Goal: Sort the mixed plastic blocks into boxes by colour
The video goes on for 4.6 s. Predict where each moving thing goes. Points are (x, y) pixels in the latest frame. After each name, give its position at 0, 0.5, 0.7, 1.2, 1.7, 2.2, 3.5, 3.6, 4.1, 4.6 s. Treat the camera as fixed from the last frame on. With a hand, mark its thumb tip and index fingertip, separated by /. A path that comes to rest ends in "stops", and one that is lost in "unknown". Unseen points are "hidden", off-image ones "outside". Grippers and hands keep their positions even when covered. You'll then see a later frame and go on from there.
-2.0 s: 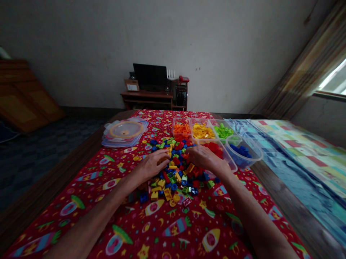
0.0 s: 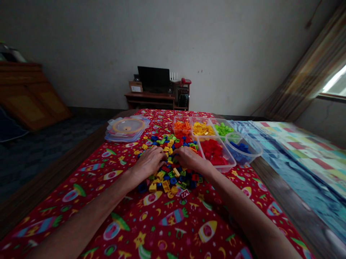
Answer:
handful of blue blocks: hidden (173, 152) (172, 150) (210, 133) (242, 144) hidden hidden hidden hidden hidden
left hand: (165, 163)/(165, 162) (169, 150)/(168, 153) (170, 149)/(169, 153) (164, 146)/(164, 150) (160, 154)/(162, 153) (152, 160)/(155, 156) (153, 168)/(157, 167) (154, 165)/(159, 164) (165, 158)/(166, 153) (167, 161)/(170, 145)
right hand: (178, 157)/(175, 159) (179, 151)/(172, 151) (172, 153)/(168, 155) (211, 132)/(207, 133) (244, 134)/(242, 134) (193, 144)/(188, 147) (169, 164)/(166, 167) (171, 161)/(168, 163) (170, 164)/(160, 152) (168, 158)/(165, 152)

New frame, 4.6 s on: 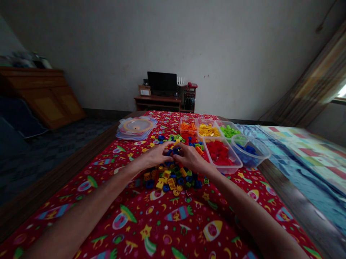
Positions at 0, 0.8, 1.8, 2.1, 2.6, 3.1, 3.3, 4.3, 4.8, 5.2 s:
pile of mixed plastic blocks: (173, 165) (173, 165) (176, 156) (179, 156) (176, 163) stops
handful of blue blocks: (172, 152) (179, 148) hidden hidden hidden hidden hidden hidden hidden hidden
handful of blue blocks: hidden hidden hidden hidden hidden hidden hidden (181, 155) (182, 151) (237, 135)
left hand: (173, 159)/(176, 144) (173, 160)/(174, 139) (196, 197)/(203, 189) (183, 170)/(189, 165) (170, 153)/(172, 154) (165, 159)/(166, 157) (165, 167)/(167, 163) (171, 155)/(173, 149) (172, 155)/(172, 151) (171, 154)/(170, 155)
right hand: (175, 156)/(172, 150) (180, 147)/(176, 146) (225, 130)/(222, 129) (211, 136)/(208, 136) (186, 163)/(181, 160) (180, 163)/(180, 161) (179, 166)/(175, 163) (177, 157)/(173, 150) (182, 153)/(177, 149) (235, 135)/(231, 135)

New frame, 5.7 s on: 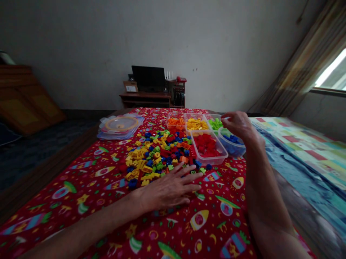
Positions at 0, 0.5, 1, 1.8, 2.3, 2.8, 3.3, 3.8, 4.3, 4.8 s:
left hand: (190, 201)/(201, 190) (217, 192)/(222, 186) (183, 172)/(188, 169) (143, 192)/(138, 162) (171, 166)/(167, 143) (158, 147)/(161, 146) (145, 165)/(147, 166) (153, 180)/(156, 174) (147, 162)/(153, 160) (150, 157)/(155, 152)
right hand: (223, 120)/(219, 120) (208, 121)/(205, 122) (201, 125)/(198, 126) (177, 155)/(170, 153) (178, 156)/(173, 154) (171, 154)/(172, 154) (179, 149)/(173, 151) (173, 151)/(170, 150) (169, 156)/(169, 152) (167, 157)/(166, 151)

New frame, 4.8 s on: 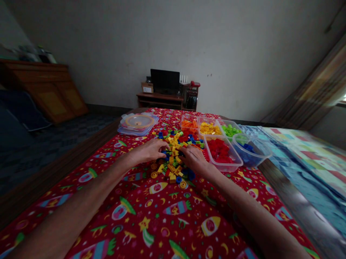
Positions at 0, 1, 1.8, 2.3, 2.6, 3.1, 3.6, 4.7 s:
handful of blue blocks: hidden (178, 150) (246, 128) hidden hidden hidden hidden hidden
handful of blue blocks: hidden hidden hidden hidden hidden (164, 149) (173, 148) (190, 146)
left hand: (164, 155)/(169, 151) (175, 153)/(179, 144) (169, 148)/(173, 146) (162, 161)/(168, 156) (165, 158)/(168, 155) (163, 152)/(164, 148) (174, 152)/(175, 148) (179, 161)/(179, 160)
right hand: (181, 157)/(180, 151) (180, 150)/(179, 147) (240, 128)/(237, 127) (230, 128)/(226, 129) (194, 151)/(191, 154) (192, 160)/(188, 157) (187, 153)/(186, 150) (187, 149)/(190, 152)

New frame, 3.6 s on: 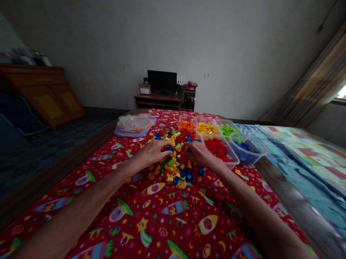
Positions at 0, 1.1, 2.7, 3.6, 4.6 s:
handful of blue blocks: (170, 149) (187, 146) (246, 145) hidden hidden
left hand: (171, 152)/(172, 148) (177, 161)/(176, 161) (188, 181)/(191, 173) (172, 154)/(169, 156) (178, 151)/(172, 158)
right hand: (184, 153)/(183, 151) (184, 149)/(187, 152) (249, 131)/(249, 132) (181, 160)/(180, 158) (179, 154)/(175, 150)

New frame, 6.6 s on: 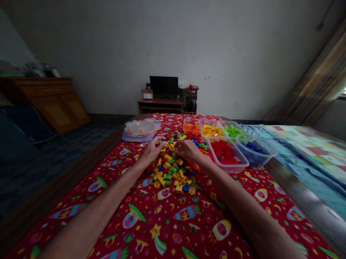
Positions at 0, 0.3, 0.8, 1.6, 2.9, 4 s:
left hand: (167, 142)/(166, 140) (174, 144)/(170, 138) (166, 153)/(166, 151) (176, 146)/(174, 143) (160, 150)/(163, 145) (163, 150)/(165, 148)
right hand: (178, 152)/(175, 148) (177, 147)/(173, 141) (189, 140)/(187, 140) (176, 152)/(174, 150) (174, 149)/(170, 149) (182, 154)/(177, 157)

